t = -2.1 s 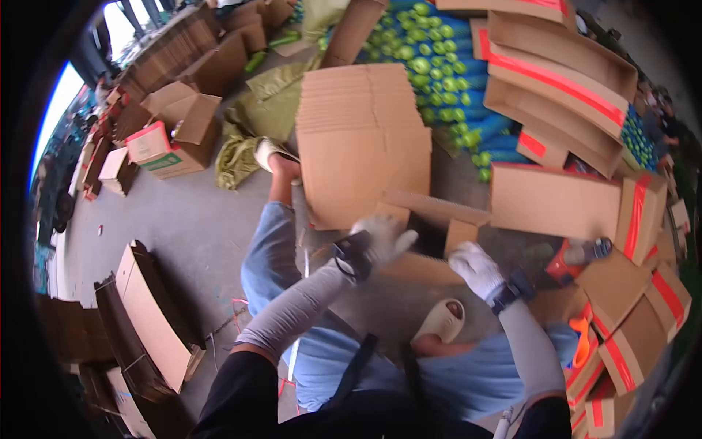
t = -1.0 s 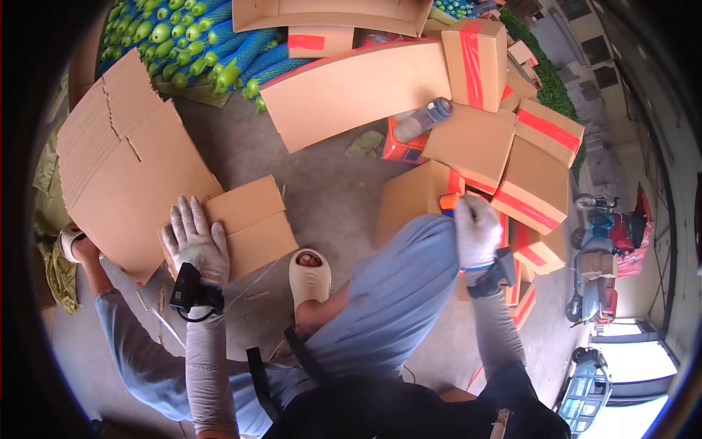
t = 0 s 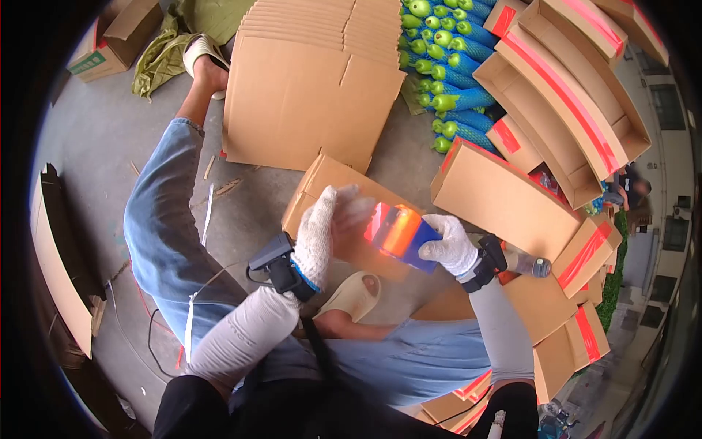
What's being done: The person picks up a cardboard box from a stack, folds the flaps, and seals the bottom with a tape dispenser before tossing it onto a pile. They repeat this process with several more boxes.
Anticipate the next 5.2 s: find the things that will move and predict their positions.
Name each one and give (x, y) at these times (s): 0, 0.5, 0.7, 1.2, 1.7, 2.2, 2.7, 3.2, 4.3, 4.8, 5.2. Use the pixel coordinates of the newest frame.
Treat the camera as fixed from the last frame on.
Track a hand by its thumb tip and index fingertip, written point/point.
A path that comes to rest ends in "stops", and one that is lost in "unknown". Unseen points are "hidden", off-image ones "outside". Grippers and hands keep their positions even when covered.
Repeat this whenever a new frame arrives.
small cardboard box: (346, 211) (346, 211) (346, 211) (350, 229) (361, 236) (378, 230) (381, 229) (372, 231) (537, 258) (609, 286) (609, 286)
blue and orange tape dispenser: (401, 235) (391, 217) (374, 211) (372, 216) (360, 215) (447, 274) (413, 263) (481, 263) (493, 352) stops
left hand: (329, 188)/(361, 191) (275, 149)/(291, 150) (248, 161)/(259, 164) (297, 197)/(289, 193) (319, 184)/(309, 167) (319, 185)/(312, 172) (324, 186)/(315, 176) (323, 188)/(317, 181) (496, 308)/(515, 263) (353, 149)/(349, 114) (256, 85)/(238, 69)
right hand: (420, 255)/(407, 229) (394, 235)/(395, 222) (375, 225)/(379, 217) (367, 219)/(379, 216) (369, 229)/(393, 224) (454, 278)/(460, 276) (411, 255)/(412, 254) (495, 272)/(493, 280) (531, 373)/(564, 366) (514, 332)/(513, 326) (433, 290)/(439, 278)

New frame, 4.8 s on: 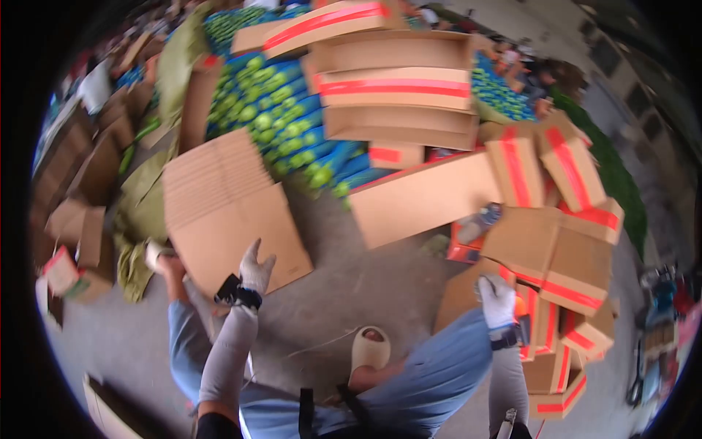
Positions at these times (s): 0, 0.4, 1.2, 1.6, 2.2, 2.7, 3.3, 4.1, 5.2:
small cardboard box: (241, 239) (245, 252) (311, 265) (342, 319) (359, 305) (284, 312) (290, 316) (300, 313) (298, 308)
blue and orange tape dispenser: (508, 306) (508, 306) (508, 306) (508, 306) (508, 306) (508, 306) (508, 306) (508, 306) (393, 273)
left hand: (272, 257)/(257, 239) (202, 256)/(185, 252) (265, 258)/(263, 249) (321, 381)/(314, 354) (344, 367)/(333, 349) (241, 312)/(233, 312) (286, 360)/(273, 338) (294, 335)/(279, 307) (318, 320)/(297, 290)
right hand: (482, 282)/(480, 278) (383, 304)/(387, 294) (345, 288)/(355, 271) (348, 264)/(366, 250) (373, 274)/(382, 270) (337, 320)/(346, 295) (314, 353)/(321, 329) (317, 333)/(314, 302) (411, 278)/(395, 262)

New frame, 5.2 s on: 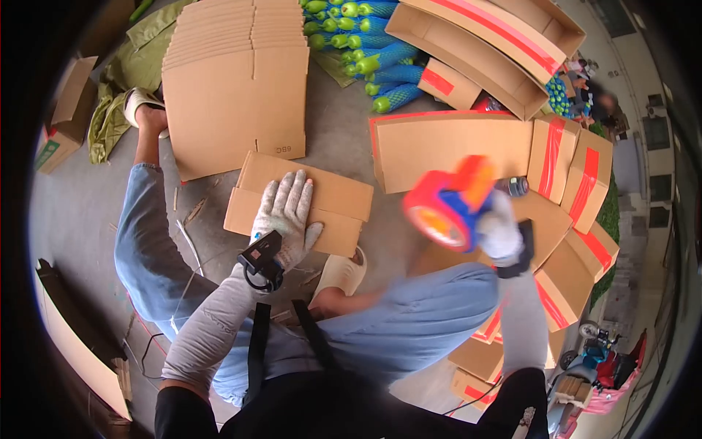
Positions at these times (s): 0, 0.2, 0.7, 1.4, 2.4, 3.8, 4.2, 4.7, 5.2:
small cardboard box: (302, 204) (276, 203) (235, 214) (235, 214) (292, 214) (322, 207) (320, 211) (362, 224) (604, 283)
blue and orange tape dispenser: (452, 205) (339, 200) (335, 205) (325, 199) (302, 198) (495, 221) (506, 278) (504, 287) (504, 287)
left hand: (318, 225)/(306, 180) (313, 224)/(299, 182) (327, 230)/(301, 185) (216, 162)/(233, 159) (265, 178)/(251, 164) (264, 173)/(262, 165) (260, 189)/(262, 176) (264, 225)/(262, 201) (561, 273)/(576, 228)
right hand: (473, 221)/(453, 193) (347, 212)/(343, 197) (334, 214)/(338, 205) (321, 208)/(325, 204) (296, 200)/(318, 200) (505, 229)/(507, 235) (515, 269)/(526, 271) (372, 276)/(414, 237) (578, 327)/(595, 343)

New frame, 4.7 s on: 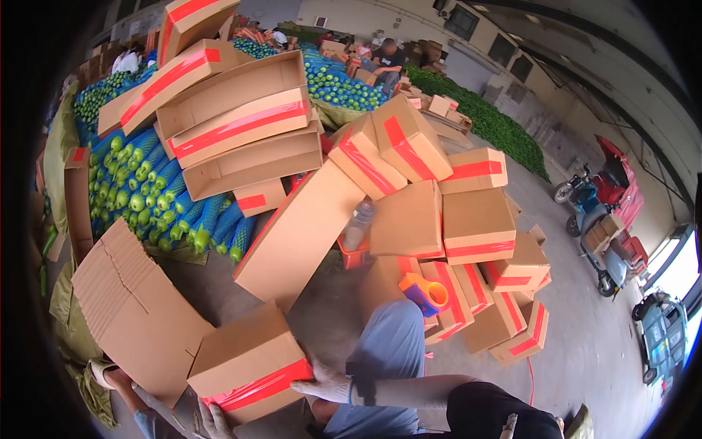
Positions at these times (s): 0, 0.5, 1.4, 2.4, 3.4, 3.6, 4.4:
small cardboard box: (250, 365) (491, 192) (482, 207) (475, 207) stops
small cardboard box: (154, 335) (154, 335) (154, 335) (160, 338) (258, 351) (257, 350) (222, 394)
left hand: (211, 403)/(205, 391) (428, 246)/(402, 207) (252, 396)/(249, 387) (132, 361)/(117, 366) (304, 418)/(310, 400) (304, 413)/(312, 399) (205, 407)/(194, 408)
right hand: (293, 385)/(300, 339) (498, 253)/(532, 239) (442, 239)/(446, 218) (255, 358)/(251, 347) (241, 299)/(243, 301) (241, 298)/(246, 298) (265, 383)/(268, 374)

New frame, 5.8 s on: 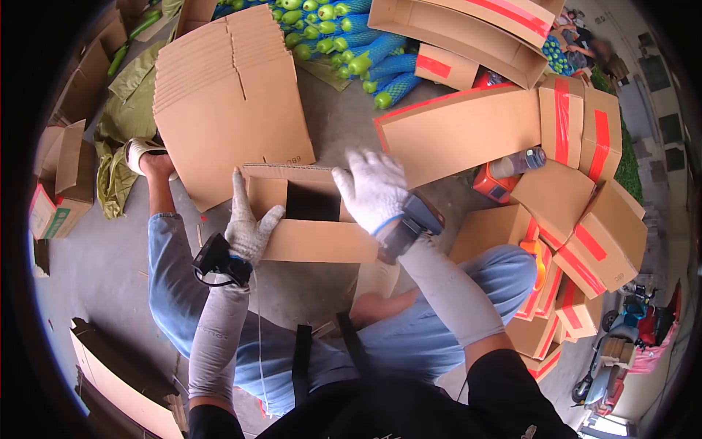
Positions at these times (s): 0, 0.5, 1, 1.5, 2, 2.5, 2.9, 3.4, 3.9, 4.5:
small cardboard box: (310, 214) (329, 212) (323, 214) (314, 214) (306, 220) (306, 220) (306, 220) (325, 219) (322, 223) (340, 206)
blue and orange tape dispenser: (534, 263) (534, 263) (533, 252) (374, 206) (358, 201) (350, 202) (309, 205) (307, 205) (315, 206) (403, 219)
left hand: (281, 208)/(235, 171) (319, 214)/(297, 173) (315, 208)/(297, 172) (316, 203)/(297, 169) (308, 200)/(302, 175) (301, 184)/(319, 179) (191, 211)/(199, 207) (266, 223)/(251, 220) (266, 196)/(255, 179) (263, 198)/(255, 184)
right hand: (340, 178)/(353, 142) (344, 276)/(348, 241) (527, 260)/(532, 268) (393, 211)/(375, 197) (376, 205)/(364, 190) (366, 208)/(355, 192) (317, 211)/(326, 202) (314, 207)/(327, 200) (307, 207)/(339, 193) (393, 220)/(413, 215)

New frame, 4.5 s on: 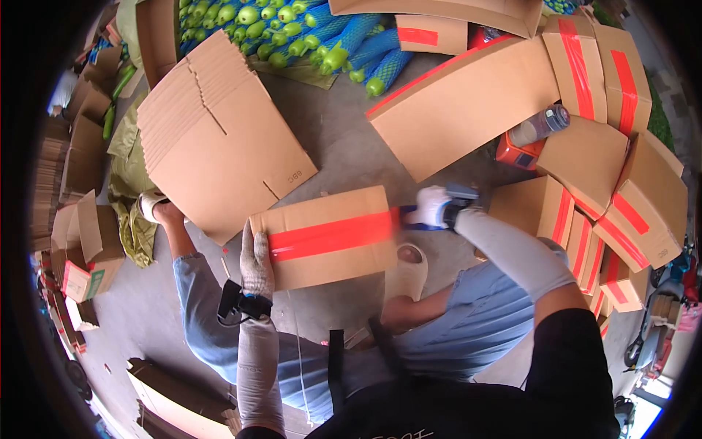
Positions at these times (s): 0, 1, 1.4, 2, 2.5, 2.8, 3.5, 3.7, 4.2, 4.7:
small cardboard box: (325, 237) (329, 249) (325, 271) (672, 110) (669, 124) stops
small cardboard box: (234, 157) (234, 157) (234, 157) (234, 157) (237, 157) (246, 167) (325, 234) (317, 225) (278, 216) (336, 234)
blue and orange tape dispenser: (417, 217) (568, 237) (571, 246) stops
left hand: (259, 235)/(252, 219) (263, 249)/(263, 240) (262, 273)/(261, 255) (604, 116)/(600, 63) (173, 168)/(153, 150) (191, 181)/(174, 156) (299, 336)/(289, 291) (276, 327)/(275, 291) (202, 273)/(193, 276) (324, 308)/(312, 276)
right hand: (404, 222)/(427, 210) (565, 242)/(583, 241) (375, 277)/(387, 246) (674, 207)/(687, 218) (537, 220)/(536, 211) (518, 208)/(525, 198) (366, 188)/(392, 171) (360, 182)/(376, 166) (352, 217)/(368, 204) (353, 271)/(378, 225)

